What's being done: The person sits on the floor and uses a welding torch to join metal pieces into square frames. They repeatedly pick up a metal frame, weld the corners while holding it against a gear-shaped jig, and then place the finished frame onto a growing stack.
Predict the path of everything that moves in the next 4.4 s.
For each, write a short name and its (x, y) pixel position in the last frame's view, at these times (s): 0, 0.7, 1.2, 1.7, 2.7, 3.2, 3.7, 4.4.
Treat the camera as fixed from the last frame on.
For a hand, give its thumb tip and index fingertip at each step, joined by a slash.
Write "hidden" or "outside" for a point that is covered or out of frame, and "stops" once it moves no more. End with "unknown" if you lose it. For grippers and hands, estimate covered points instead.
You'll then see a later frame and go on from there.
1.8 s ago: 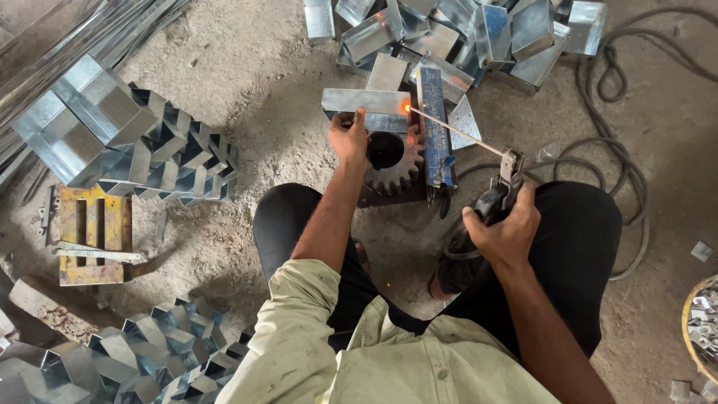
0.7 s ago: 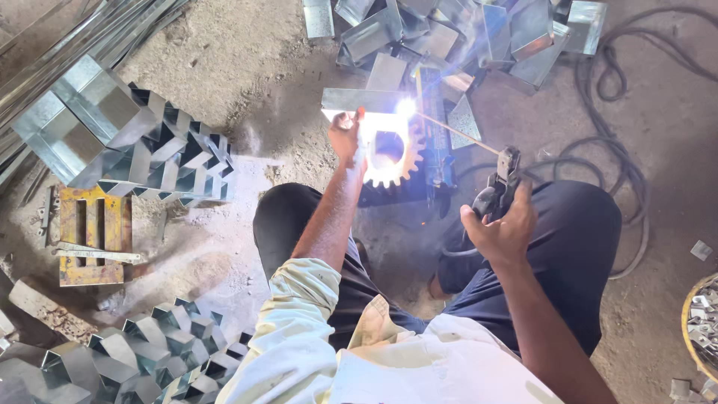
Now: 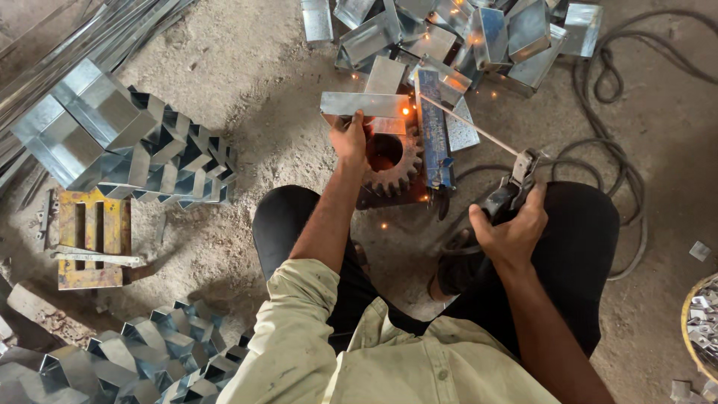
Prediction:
welding electrode holder with rod: (507, 195) (513, 196) (500, 200) (505, 199) (517, 196) (512, 197) (499, 199) (489, 192)
rectangular sheet metal frame: (365, 113) (372, 113) (375, 130) (379, 132) (379, 132) (380, 131) (360, 112) (364, 109)
left hand: (358, 111)/(359, 112) (363, 117)/(370, 104) (371, 114)/(375, 110) (342, 98)/(345, 86) (333, 95)/(335, 82) (378, 148)/(371, 123) (356, 108)/(362, 109) (359, 109)/(368, 112)
right hand: (475, 205)/(520, 174) (479, 204)/(518, 188) (471, 209)/(504, 186) (474, 206)/(509, 191) (479, 205)/(517, 188) (478, 206)/(517, 186) (469, 207)/(511, 178) (459, 204)/(486, 184)

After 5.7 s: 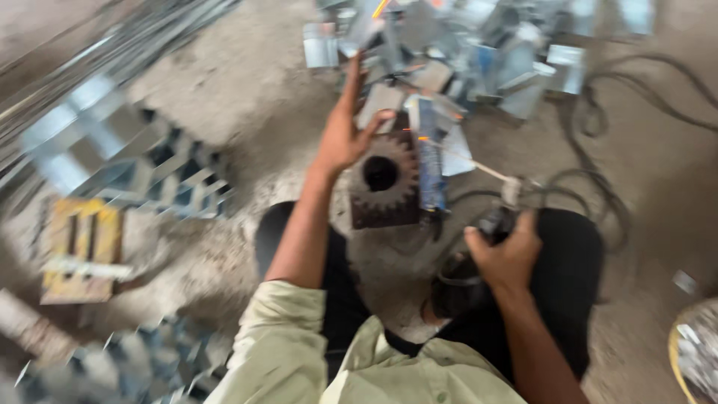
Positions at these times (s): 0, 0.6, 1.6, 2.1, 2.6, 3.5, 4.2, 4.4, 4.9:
welding electrode holder with rod: (499, 220) (490, 214) (491, 218) (490, 219) (492, 219) (501, 215) (510, 211) stops
rectangular sheet metal frame: (376, 25) (540, 42) hidden hidden hidden hidden hidden hidden hidden
rectangular sheet metal frame: (101, 118) (117, 116) (380, 149) stops
left hand: (388, 120)/(353, 64) (181, 123)/(122, 103) (382, 144)/(371, 137) (381, 168)/(380, 132) (370, 145)/(362, 112) (335, 123)/(332, 112) (330, 121)/(325, 110) (335, 125)/(333, 109) (371, 166)/(372, 139)
right hand: (470, 226)/(503, 219) (461, 229)/(495, 210) (458, 227)/(516, 199) (456, 228)/(513, 200) (462, 228)/(513, 202) (466, 224)/(516, 198) (474, 221)/(525, 198) (477, 219)/(529, 200) (477, 221)/(530, 202)

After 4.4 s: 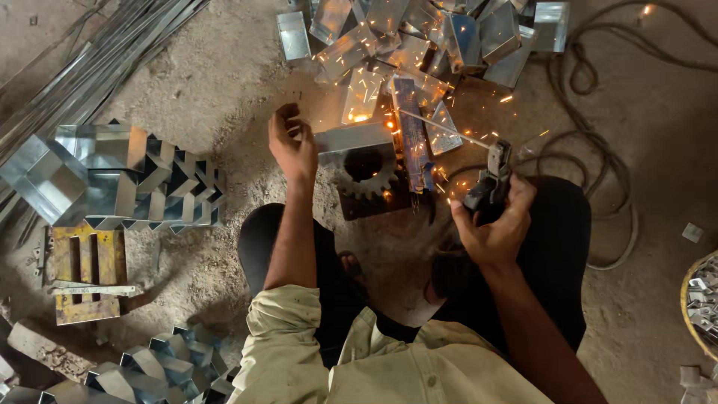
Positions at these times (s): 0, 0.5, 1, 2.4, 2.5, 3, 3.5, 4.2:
welding electrode holder with rod: (489, 186) (491, 189) (497, 190) (463, 198) (459, 196) (458, 194) (457, 193) (485, 192)
rectangular sheet metal frame: (353, 144) (353, 142) (336, 106) (342, 127) (341, 125) (340, 126) (340, 126) (348, 132)
left hand: (301, 123)/(296, 106) (348, 158)/(345, 131) (336, 127)/(326, 118) (339, 126)/(340, 132) (338, 127)/(340, 133) (341, 127)/(339, 132) (342, 131)/(337, 128) (359, 155)/(358, 141)
right hand: (455, 200)/(505, 173) (456, 203)/(506, 175) (462, 202)/(514, 175) (434, 212)/(479, 174) (431, 211)/(476, 173) (429, 212)/(473, 170) (431, 210)/(472, 170) (450, 206)/(500, 175)

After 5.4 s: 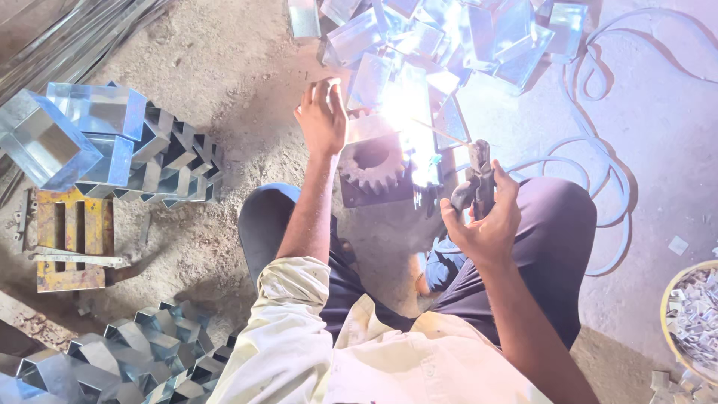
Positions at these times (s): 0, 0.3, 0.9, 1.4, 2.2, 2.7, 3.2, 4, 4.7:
welding electrode holder with rod: (477, 186) (477, 188) (478, 186) (492, 189) (472, 192) (475, 192) (472, 190) (490, 191) (482, 199)
rectangular sheet metal frame: (365, 130) (365, 130) (365, 130) (363, 126) (356, 115) (354, 114) (356, 111) (292, 128) outside
rectangular sheet metal frame: (40, 139) (40, 139) (40, 139) (40, 139) (40, 139) (40, 139) (40, 139) (40, 139) outside
left hand: (335, 88)/(337, 82) (332, 87)/(333, 81) (329, 86)/(327, 77) (370, 138)/(359, 115) (352, 114)/(354, 116) (355, 113)/(357, 119) (354, 111)/(357, 118) (295, 103)/(291, 102) (98, 147)/(15, 138)
right hand: (445, 202)/(494, 165) (445, 203)/(497, 165) (447, 203)/(496, 165) (457, 199)/(512, 168) (441, 205)/(490, 170) (444, 205)/(487, 167) (441, 204)/(489, 166) (456, 202)/(509, 172) (451, 209)/(497, 187)

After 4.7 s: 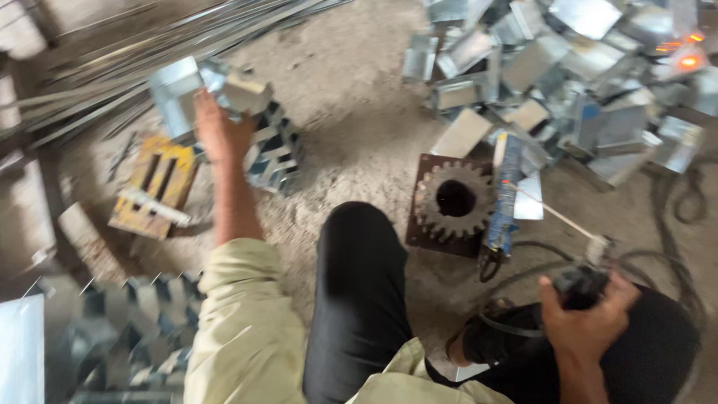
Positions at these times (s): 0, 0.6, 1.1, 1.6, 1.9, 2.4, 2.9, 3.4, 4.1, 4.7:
welding electrode holder with rod: (583, 281) (564, 253) (585, 264) (593, 265) (601, 266) (606, 266) (603, 264) (612, 265) (585, 264) (576, 257)
rectangular sheet metal frame: (185, 99) (237, 59) (471, 172) (471, 177) (476, 177) (476, 177) (476, 177) (478, 172) (456, 148) (462, 150)
left hand: (247, 110)/(200, 83) (237, 77)/(233, 58) (475, 157)/(454, 157) (468, 153)/(455, 153) (462, 138)/(457, 132) (461, 126)/(456, 127) (459, 126)/(455, 127) (489, 188)/(485, 159) (453, 145)/(452, 144) (455, 147)/(458, 151)
right hand: (543, 278)/(605, 275) (521, 250)/(587, 238) (543, 261)/(613, 250) (550, 264)/(620, 253) (558, 266)/(625, 252) (563, 265)/(635, 252) (561, 264)/(632, 251) (570, 263)/(637, 258) (545, 265)/(618, 251) (538, 261)/(606, 243)

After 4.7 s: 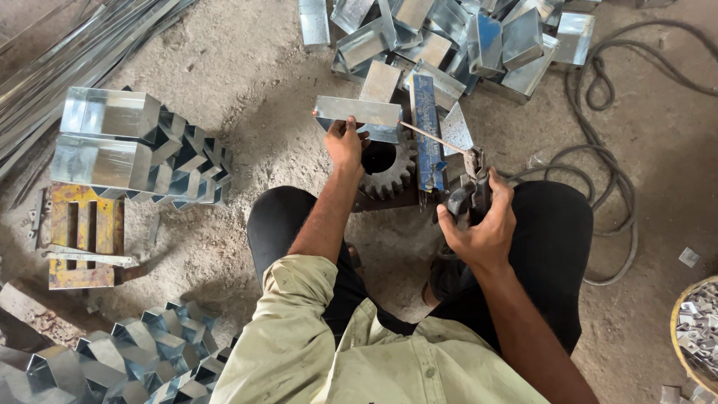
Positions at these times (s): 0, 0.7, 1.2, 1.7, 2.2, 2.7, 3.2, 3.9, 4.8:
welding electrode holder with rod: (471, 193) (479, 190) (478, 192) (486, 194) (493, 194) (482, 198) (491, 202) (491, 200) (504, 198)
rectangular sheet metal frame: (359, 118) (360, 118) (360, 118) (361, 134) (369, 135) (367, 148) (374, 148) stops
left hand: (351, 117)/(356, 120) (355, 115)/(357, 116) (353, 116)/(358, 118) (355, 119)/(355, 120) (376, 149)/(388, 142) (383, 128)/(381, 123) (341, 95)/(345, 100) (333, 93)/(339, 96) (347, 98)/(344, 92)
right hand: (442, 208)/(491, 170) (448, 202)/(497, 168) (447, 205)/(497, 172) (453, 205)/(506, 174) (460, 204)/(514, 175) (451, 211)/(500, 177) (459, 214)/(509, 181) (460, 212)/(509, 181) (469, 209)/(519, 183)

